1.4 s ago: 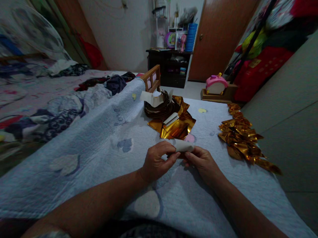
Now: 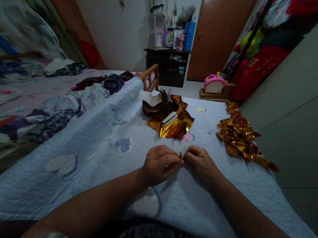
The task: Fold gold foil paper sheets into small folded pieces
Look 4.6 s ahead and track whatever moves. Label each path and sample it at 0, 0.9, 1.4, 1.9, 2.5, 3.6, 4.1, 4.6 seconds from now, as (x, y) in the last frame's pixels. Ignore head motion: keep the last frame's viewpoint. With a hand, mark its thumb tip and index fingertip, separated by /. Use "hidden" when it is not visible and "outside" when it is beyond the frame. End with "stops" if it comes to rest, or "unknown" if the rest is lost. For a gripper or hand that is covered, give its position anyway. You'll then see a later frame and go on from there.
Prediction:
gold foil paper sheet with white backing: (184, 151) (180, 152) (180, 154) (180, 157) (179, 156) (179, 156) (179, 153) (176, 155)
left hand: (182, 161)/(181, 163) (172, 154)/(174, 141) (172, 153)/(175, 149) (175, 159)/(177, 158) (175, 161)/(177, 157) (175, 164)/(177, 158) (173, 156)/(175, 158) (168, 156)/(173, 157)
right hand: (181, 152)/(180, 156) (189, 156)/(190, 160) (189, 156)/(188, 154) (186, 156)/(183, 159) (178, 158)/(184, 157) (189, 163)/(186, 161) (190, 160)/(184, 159) (182, 165)/(179, 167)

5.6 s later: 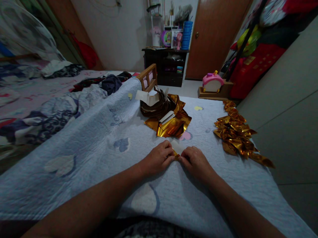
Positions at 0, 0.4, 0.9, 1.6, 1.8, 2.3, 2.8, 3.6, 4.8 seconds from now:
gold foil paper sheet with white backing: (176, 153) (176, 154) (176, 154) (178, 156) (178, 156) (176, 156) (178, 154) (174, 150) (178, 164)
left hand: (175, 158)/(174, 160) (174, 158)/(174, 160) (175, 158)/(175, 158) (175, 158)/(178, 158) (176, 159)/(178, 158) (175, 160)/(176, 157) (174, 159)/(177, 157) (173, 159)/(171, 143) (178, 160)/(178, 144)
right hand: (180, 157)/(181, 161) (181, 156)/(181, 160) (179, 157)/(182, 160) (180, 156)/(182, 159) (180, 156)/(181, 157) (177, 156)/(180, 157) (183, 157)/(185, 151) (180, 157)/(181, 147) (181, 151)/(181, 147)

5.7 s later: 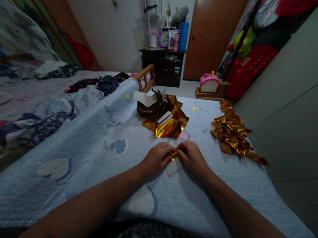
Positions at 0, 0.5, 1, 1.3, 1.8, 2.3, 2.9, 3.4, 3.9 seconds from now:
right hand: (178, 151)/(177, 150) (178, 151)/(178, 152) (178, 151)/(176, 152) (177, 151)/(175, 154) (175, 153)/(174, 156) (176, 154)/(175, 158) (175, 156)/(173, 159) (174, 157)/(175, 162) (174, 158)/(175, 162)

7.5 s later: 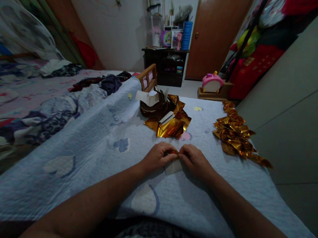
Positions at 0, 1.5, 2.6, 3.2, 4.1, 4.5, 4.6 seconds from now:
gold foil paper sheet with white backing: (175, 163) (175, 157) (171, 154) stops
left hand: (177, 156)/(178, 155) (174, 147)/(172, 149) (169, 155)/(169, 157) (168, 156)/(168, 158) (169, 159)/(168, 157) stops
right hand: (180, 154)/(180, 157) (185, 159)/(179, 155) (169, 165)/(170, 165) (169, 160)/(168, 163) (173, 158)/(174, 161) stops

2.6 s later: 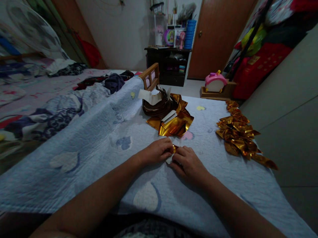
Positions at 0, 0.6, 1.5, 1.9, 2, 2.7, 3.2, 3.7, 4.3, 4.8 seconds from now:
right hand: (171, 163)/(172, 164) (171, 159)/(170, 161) (175, 157)/(176, 160) (175, 157)/(176, 161) (175, 157)/(176, 161) (174, 157)/(175, 161) (175, 157)/(175, 160) (174, 157)/(175, 159) (174, 157)/(175, 158) (173, 157)/(173, 157)

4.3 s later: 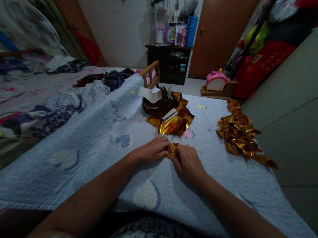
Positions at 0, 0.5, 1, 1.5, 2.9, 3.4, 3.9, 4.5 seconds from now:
gold foil paper sheet with white backing: (172, 151) (173, 151) (174, 150) (175, 152) (178, 154) (180, 155) (180, 156) (176, 156)
left hand: (169, 153)/(170, 154) (171, 155)/(170, 154) (170, 155)/(170, 154) (170, 155)/(171, 154) (173, 157)/(176, 153) (175, 157)/(180, 149) (176, 157)/(182, 152) (173, 154)/(173, 147)
right hand: (174, 156)/(175, 157) (173, 156)/(173, 155) (173, 163)/(169, 163) (180, 166)/(176, 170) (184, 152)/(186, 155) (191, 154)/(187, 153) (189, 158)/(183, 158) (184, 161)/(180, 164)

